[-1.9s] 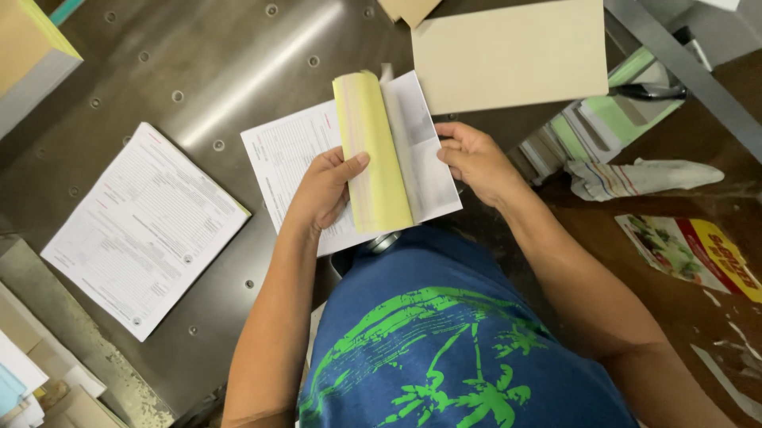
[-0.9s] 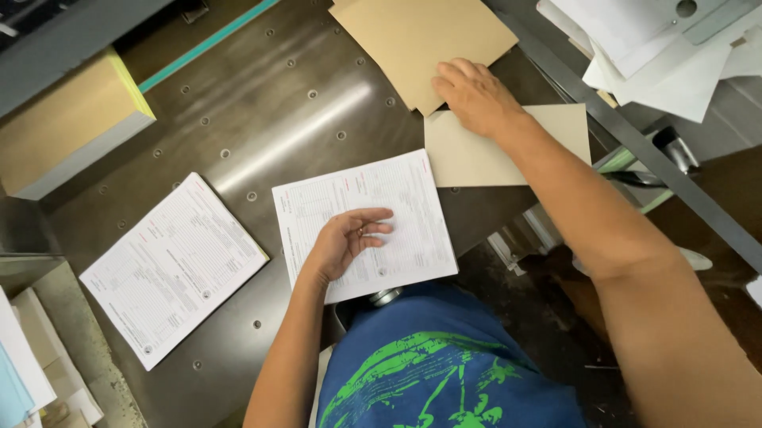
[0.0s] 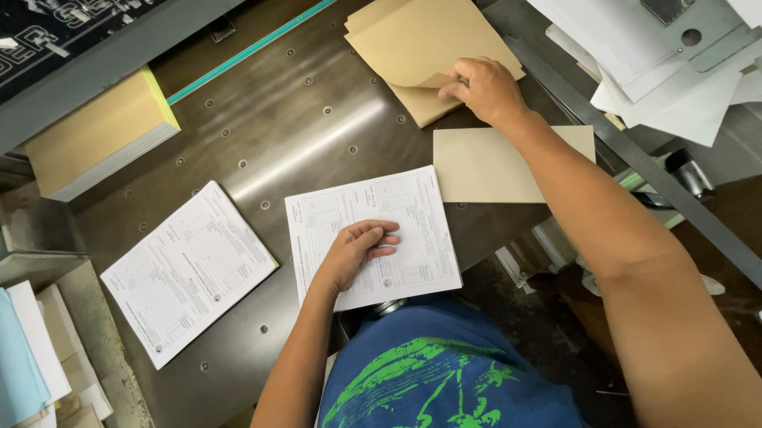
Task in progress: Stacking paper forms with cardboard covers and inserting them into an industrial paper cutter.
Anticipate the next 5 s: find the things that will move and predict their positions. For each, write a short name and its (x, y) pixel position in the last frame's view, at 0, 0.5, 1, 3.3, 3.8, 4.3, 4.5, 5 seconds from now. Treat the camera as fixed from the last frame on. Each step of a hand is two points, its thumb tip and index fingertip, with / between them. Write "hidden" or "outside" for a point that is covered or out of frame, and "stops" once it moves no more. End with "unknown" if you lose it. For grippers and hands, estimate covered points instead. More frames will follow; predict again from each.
stack of white and yellow forms: (374, 238) (361, 268) (361, 268) hidden (430, 251) (418, 223) (379, 238) (372, 187)
brown cardboard cover sheet: (431, 42) (364, 189) (371, 225) (430, 222) hidden hidden hidden (372, 224)
left hand: (380, 228)/(395, 227) (257, 211)/(331, 207) (305, 269)/(296, 259) unknown
right hand: (441, 95)/(455, 82) (448, 229)/(441, 234) (458, 244)/(449, 246) (428, 243)/(430, 246) (432, 262)/(440, 216) (429, 251)/(426, 223) (415, 253)/(413, 221) (471, 199)/(463, 189)

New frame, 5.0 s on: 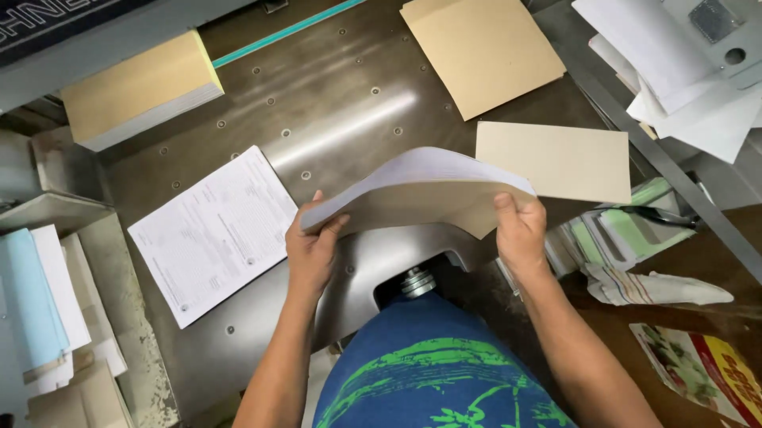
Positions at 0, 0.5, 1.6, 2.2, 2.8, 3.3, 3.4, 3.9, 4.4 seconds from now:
stack of white and yellow forms: (414, 172) (426, 189) (404, 193) (399, 206) (391, 145) (401, 166) (396, 162) (396, 150) (404, 177)
brown cardboard cover sheet: (417, 206) (428, 215) (420, 212) (407, 237) (400, 204) (409, 212) (405, 207) (403, 199) (411, 214)
left hand: (345, 217)/(340, 208) (354, 229)/(344, 214) (395, 260)/(373, 241) (357, 217)/(340, 210) (339, 203)/(348, 187) (346, 217)/(317, 178) (350, 222)/(300, 185) (341, 216)/(327, 180) (350, 236)/(318, 194)
right hand: (500, 196)/(490, 187) (501, 206)/(496, 191) (480, 249)/(459, 240) (441, 217)/(443, 198) (456, 173)/(442, 156) (474, 182)/(468, 119) (467, 189)/(462, 129) (480, 161)/(464, 144) (481, 190)/(475, 159)

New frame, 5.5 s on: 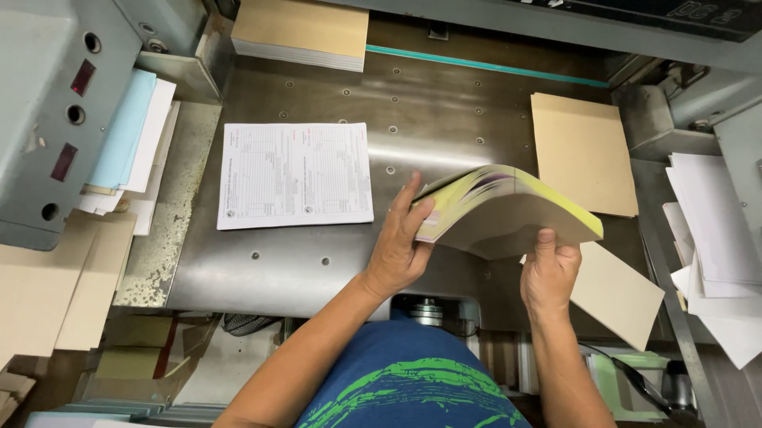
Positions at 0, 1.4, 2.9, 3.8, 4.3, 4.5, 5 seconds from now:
stack of white and yellow forms: (506, 193) (497, 212) (495, 204) (495, 199) (493, 194) (492, 199) (492, 204)
brown cardboard cover sheet: (506, 224) (507, 239) (500, 230) (491, 229) (483, 224) (484, 227) (486, 230)
left hand: (428, 235)/(429, 200) (410, 178)/(417, 159) (409, 255)/(398, 159) (428, 226)/(429, 185) (429, 215)/(426, 191) (431, 219)/(423, 191) (428, 222)/(426, 211)
right hand: (548, 232)/(541, 214) (548, 232)/(544, 214) (547, 228)/(540, 213) (562, 234)/(558, 206) (553, 230)/(542, 210) (546, 232)/(539, 213) (535, 235)/(528, 222)

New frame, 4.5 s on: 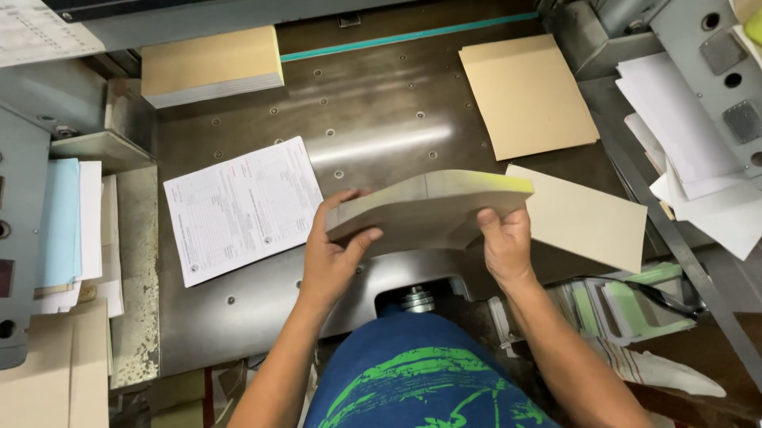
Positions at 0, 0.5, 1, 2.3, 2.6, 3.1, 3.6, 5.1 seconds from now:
stack of white and yellow forms: (429, 193) (432, 197) (439, 196) (448, 218) stops
brown cardboard cover sheet: (429, 222) (433, 224) (438, 223) (453, 237) stops
left hand: (372, 230)/(359, 204) (372, 233)/(366, 223) (376, 246)/(358, 212) (345, 257)/(328, 243) (350, 258)/(328, 247) (352, 259)/(328, 250) (360, 256)/(329, 256) (355, 259)/(320, 245)
right hand: (489, 212)/(482, 192) (483, 215)/(476, 202) (463, 233)/(463, 219) (473, 237)/(474, 222) (475, 239)/(476, 224) (474, 239)/(476, 224) (473, 241)/(473, 227) (477, 243)/(478, 233)

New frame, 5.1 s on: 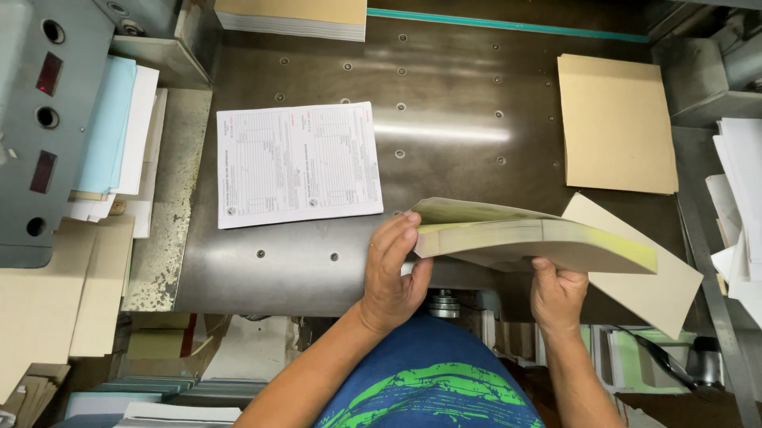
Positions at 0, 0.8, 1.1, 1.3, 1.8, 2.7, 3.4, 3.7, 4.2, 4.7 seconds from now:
stack of white and yellow forms: (533, 232) (529, 237) (526, 236) (525, 238) (512, 242) (494, 236) (500, 238) (505, 235) (514, 199) (491, 180)
brown cardboard cover sheet: (533, 254) (545, 256) (549, 255) (558, 257) (560, 263) (546, 262) (553, 262) (560, 261) (505, 229) (483, 205)
left hand: (426, 248)/(413, 230) (428, 254)/(416, 248) (428, 254)/(411, 242) (430, 257)/(415, 245) (429, 267)/(432, 259) (435, 271)/(456, 262) (439, 272)/(463, 264) (442, 272)/(469, 269) (442, 225)/(404, 141) (437, 208)/(431, 181)
right hand: (540, 261)/(542, 250) (540, 256)/(543, 244) (539, 259)/(542, 246) (538, 258)/(540, 244) (532, 260)/(528, 245) (512, 265)/(530, 241) (518, 266)/(535, 242) (522, 264)/(540, 238) (531, 245)/(535, 234) (522, 219)/(518, 208)

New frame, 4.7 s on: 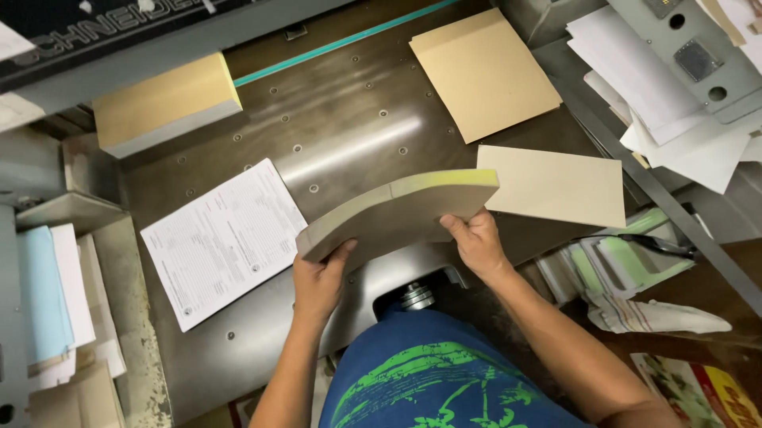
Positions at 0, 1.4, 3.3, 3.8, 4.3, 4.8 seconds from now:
stack of white and yellow forms: (395, 197) (396, 250) (482, 243) (491, 253) (440, 259) (388, 239)
brown cardboard cover sheet: (399, 222) (396, 250) (482, 243) (491, 253) (440, 259) (388, 239)
left hand: (353, 246)/(340, 224) (396, 307)/(393, 280) unknown
right hand: (443, 217)/(438, 208) (456, 254)/(461, 245) (516, 273)/(519, 261) (508, 311)/(509, 302) (508, 297)/(500, 295) (431, 287)/(428, 273)

